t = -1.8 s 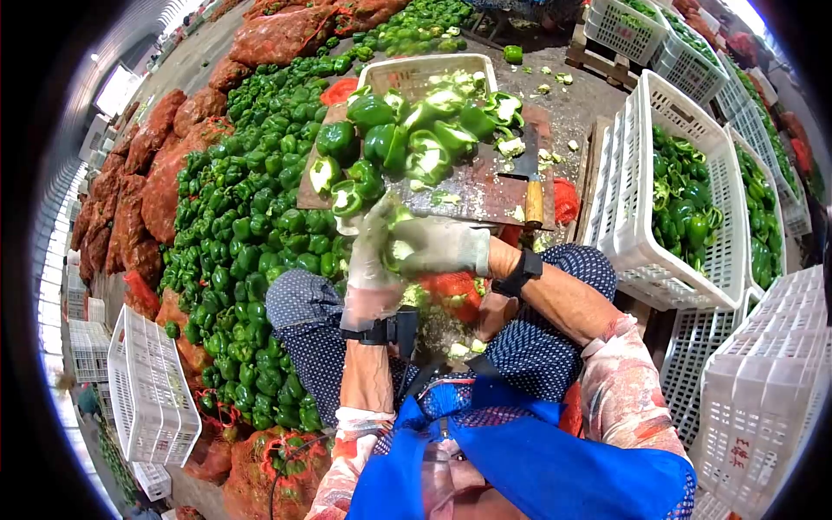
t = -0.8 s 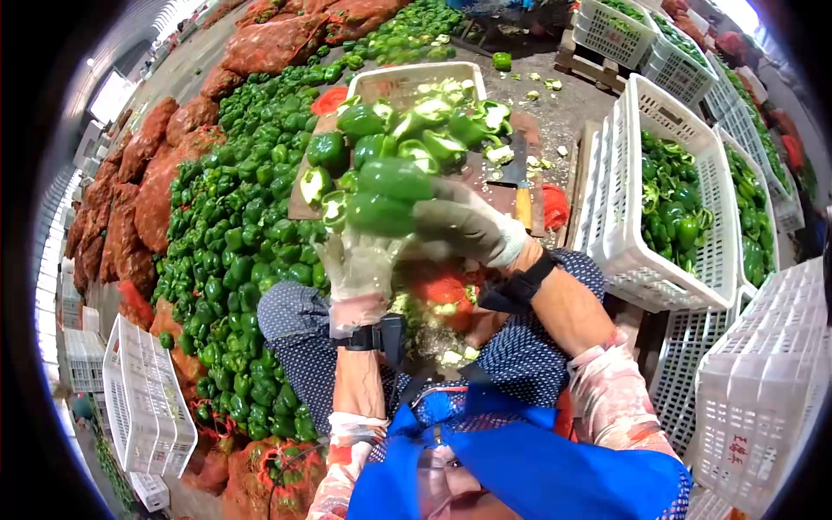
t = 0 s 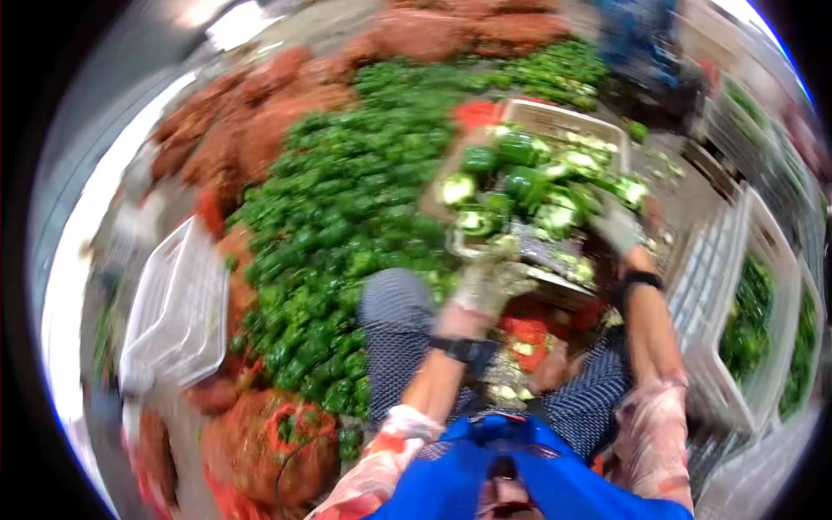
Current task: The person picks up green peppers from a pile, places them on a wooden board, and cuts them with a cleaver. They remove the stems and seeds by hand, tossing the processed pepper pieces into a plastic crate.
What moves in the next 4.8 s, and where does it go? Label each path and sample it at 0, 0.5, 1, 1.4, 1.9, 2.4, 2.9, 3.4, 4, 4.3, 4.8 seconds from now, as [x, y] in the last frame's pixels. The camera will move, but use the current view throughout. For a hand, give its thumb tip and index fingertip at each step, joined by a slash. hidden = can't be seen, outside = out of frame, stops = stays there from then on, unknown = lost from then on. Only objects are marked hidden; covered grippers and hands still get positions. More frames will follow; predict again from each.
green bell pepper: [584, 200] [547, 220] [503, 247] [494, 254] [482, 260] [495, 255] [497, 280] [518, 261] [515, 265] [505, 268] [508, 281]
left hand: [491, 249]/[507, 244] [511, 259]/[505, 227] [484, 243]/[497, 226] [485, 256]/[495, 235] [481, 279]/[481, 242] [484, 260]/[493, 243] [487, 257]/[498, 234] [513, 248]/[524, 233] [521, 256]/[527, 244] [506, 258]/[514, 249] [509, 251]/[526, 245]
right hand: [586, 215]/[592, 185] [548, 243]/[549, 218] [505, 284]/[499, 242] [494, 286]/[484, 260] [480, 286]/[471, 255] [481, 283]/[478, 257] [496, 271]/[485, 272] [510, 290]/[516, 269] [518, 295]/[513, 287] [504, 293]/[518, 286] [516, 293]/[523, 290]

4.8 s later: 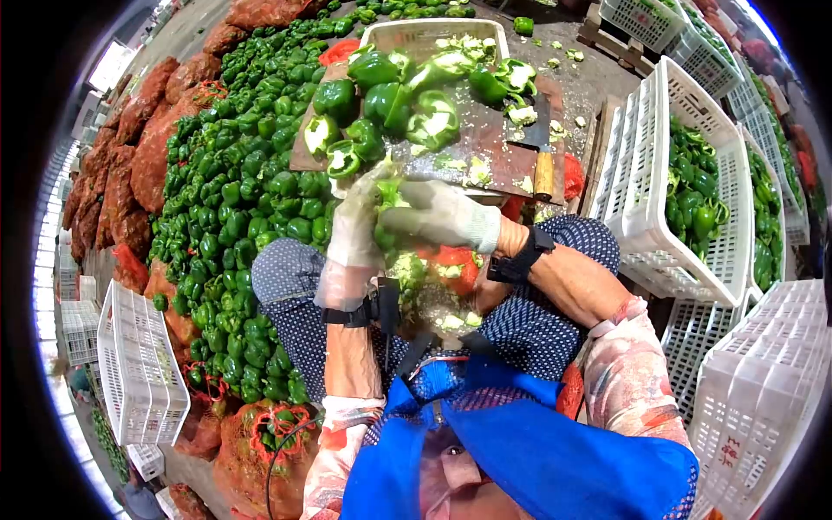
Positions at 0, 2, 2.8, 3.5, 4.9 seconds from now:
green bell pepper: [389, 211] [532, 84] hidden hidden hidden
green bell pepper: [434, 120] [434, 120] [433, 120] [363, 208] [378, 199]
left hand: [366, 177]/[393, 164] [331, 198]/[363, 154] [345, 190]/[366, 182] [341, 186]/[356, 166] [353, 173]/[355, 151]
right hand: [386, 223]/[401, 215] [584, 117]/[558, 98] [457, 111]/[459, 104] [384, 198]/[353, 175] [395, 171]/[383, 164]

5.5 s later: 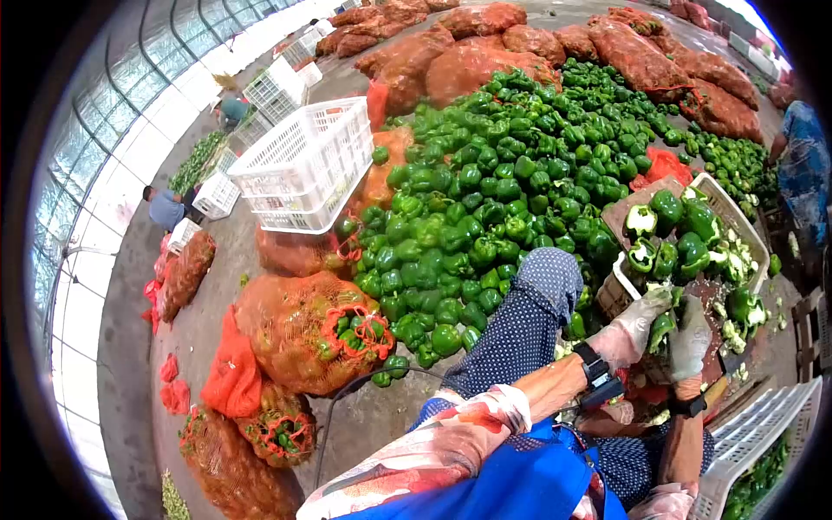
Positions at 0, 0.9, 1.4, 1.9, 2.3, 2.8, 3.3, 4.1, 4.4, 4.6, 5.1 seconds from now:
green bell pepper: [663, 324] [650, 294] [690, 320] [762, 331] hidden hidden hidden hidden hidden hidden hidden
green bell pepper: [738, 305] [738, 305] [738, 305] [738, 305] [738, 305] [725, 296] [657, 304] [660, 313] [656, 320] [655, 320] [663, 323]
left hand: [668, 297]/[678, 292] [632, 258]/[664, 273] [646, 275]/[669, 275] [656, 275]/[689, 292] [654, 279]/[673, 296] [645, 283]/[662, 295] [654, 284]/[664, 271] [663, 302]/[675, 281] [661, 301]/[677, 295] [663, 303]/[678, 297] [658, 325]/[681, 300]
right hand: [670, 320]/[681, 296] [673, 323]/[675, 307] [695, 331]/[692, 310] [763, 354]/[754, 344] [776, 329]/[779, 325] [726, 301]/[730, 292] [656, 328]/[661, 309] [662, 332]/[661, 295] [656, 336]/[655, 300] [651, 336]/[654, 304] [666, 330]/[663, 298]

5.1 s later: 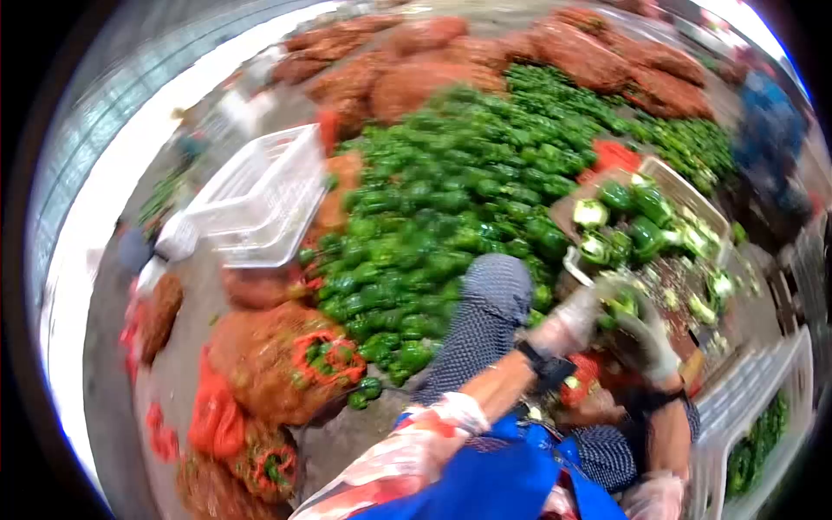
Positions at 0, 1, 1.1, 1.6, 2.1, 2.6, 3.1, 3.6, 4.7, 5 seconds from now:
green bell pepper: [619, 309] [630, 321] [628, 321] [634, 332] [628, 354] [620, 362] [622, 364] [612, 361] [634, 347] [800, 418]
left hand: [615, 312]/[636, 285] [625, 303]/[629, 295] [625, 313]/[630, 298] [621, 314]/[623, 305] [607, 328]/[613, 319] [606, 339]/[606, 331] [602, 362]/[613, 346] [606, 342]/[608, 340] [579, 268]/[604, 275] [584, 270]/[602, 272]
right hand: [621, 316]/[615, 285] [613, 331]/[611, 306] [610, 335]/[615, 309] [615, 336]/[617, 311] [616, 355]/[617, 327] [612, 362]/[619, 345] [619, 366]/[620, 347] [629, 356]/[623, 339] [664, 334]/[661, 303] unknown

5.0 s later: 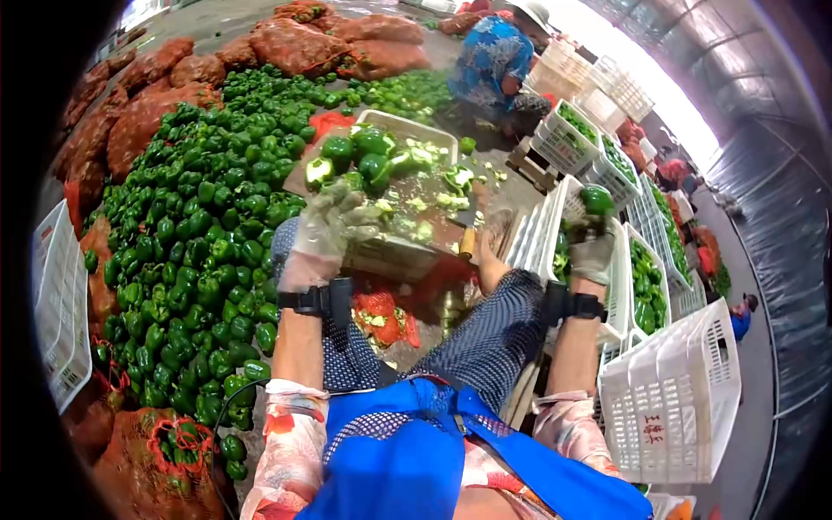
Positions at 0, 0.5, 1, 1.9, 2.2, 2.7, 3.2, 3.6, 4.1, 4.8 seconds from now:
green bell pepper: [458, 179] [458, 179] [444, 187] [430, 195] [415, 180] [400, 192] [399, 196] [349, 227] [359, 233] [364, 251]
left hand: [330, 189]/[346, 187] [342, 176]/[353, 181] [332, 214]/[341, 207] [344, 215]/[354, 219] [348, 213]/[356, 217] [357, 222]/[360, 220] [362, 225]/[365, 222] [337, 215]/[342, 201] [352, 211]/[372, 216] [369, 218]/[371, 222]
right hand: [610, 212]/[599, 209] [492, 175]/[490, 177] [454, 180]/[457, 173] [443, 207]/[445, 207] [433, 171]/[438, 168] [409, 202]/[405, 175] [396, 188]/[401, 180] [340, 238]/[343, 216] [346, 239]/[354, 222] [376, 246]/[380, 232]

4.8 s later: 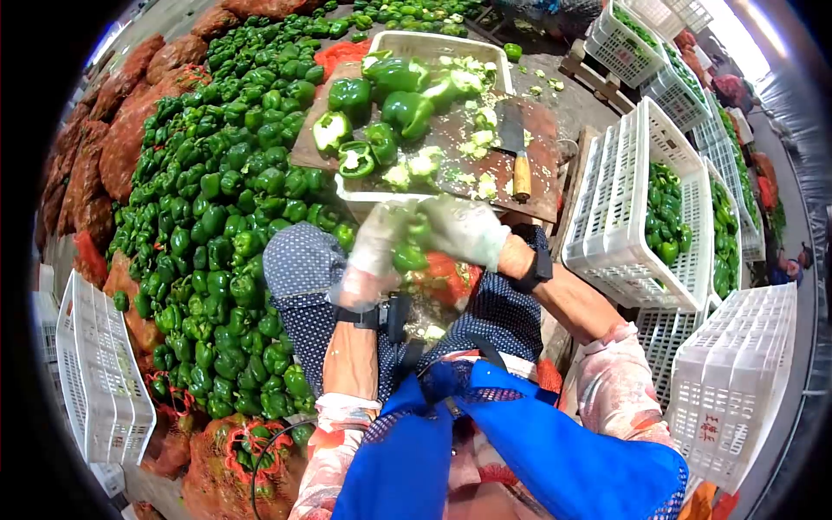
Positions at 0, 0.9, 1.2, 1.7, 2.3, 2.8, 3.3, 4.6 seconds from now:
green bell pepper: [411, 240] [442, 199] [684, 167] hidden hidden hidden hidden hidden
green bell pepper: [465, 83] [465, 83] [465, 83] [467, 81] [398, 214] [398, 206] [397, 233] [390, 221]
left hand: [410, 206]/[414, 204] [359, 198]/[400, 175] [383, 202]/[399, 184] [405, 197]/[410, 178] [368, 198]/[395, 180] [384, 207]/[396, 182] [396, 218]/[401, 192] [389, 212]/[393, 191]
right hand: [426, 235]/[428, 212] [462, 195]/[455, 191] [624, 164]/[613, 155] [471, 94]/[472, 84] [427, 234]/[423, 211] [395, 235]/[405, 197] [398, 252]/[401, 222] [401, 255]/[396, 235]

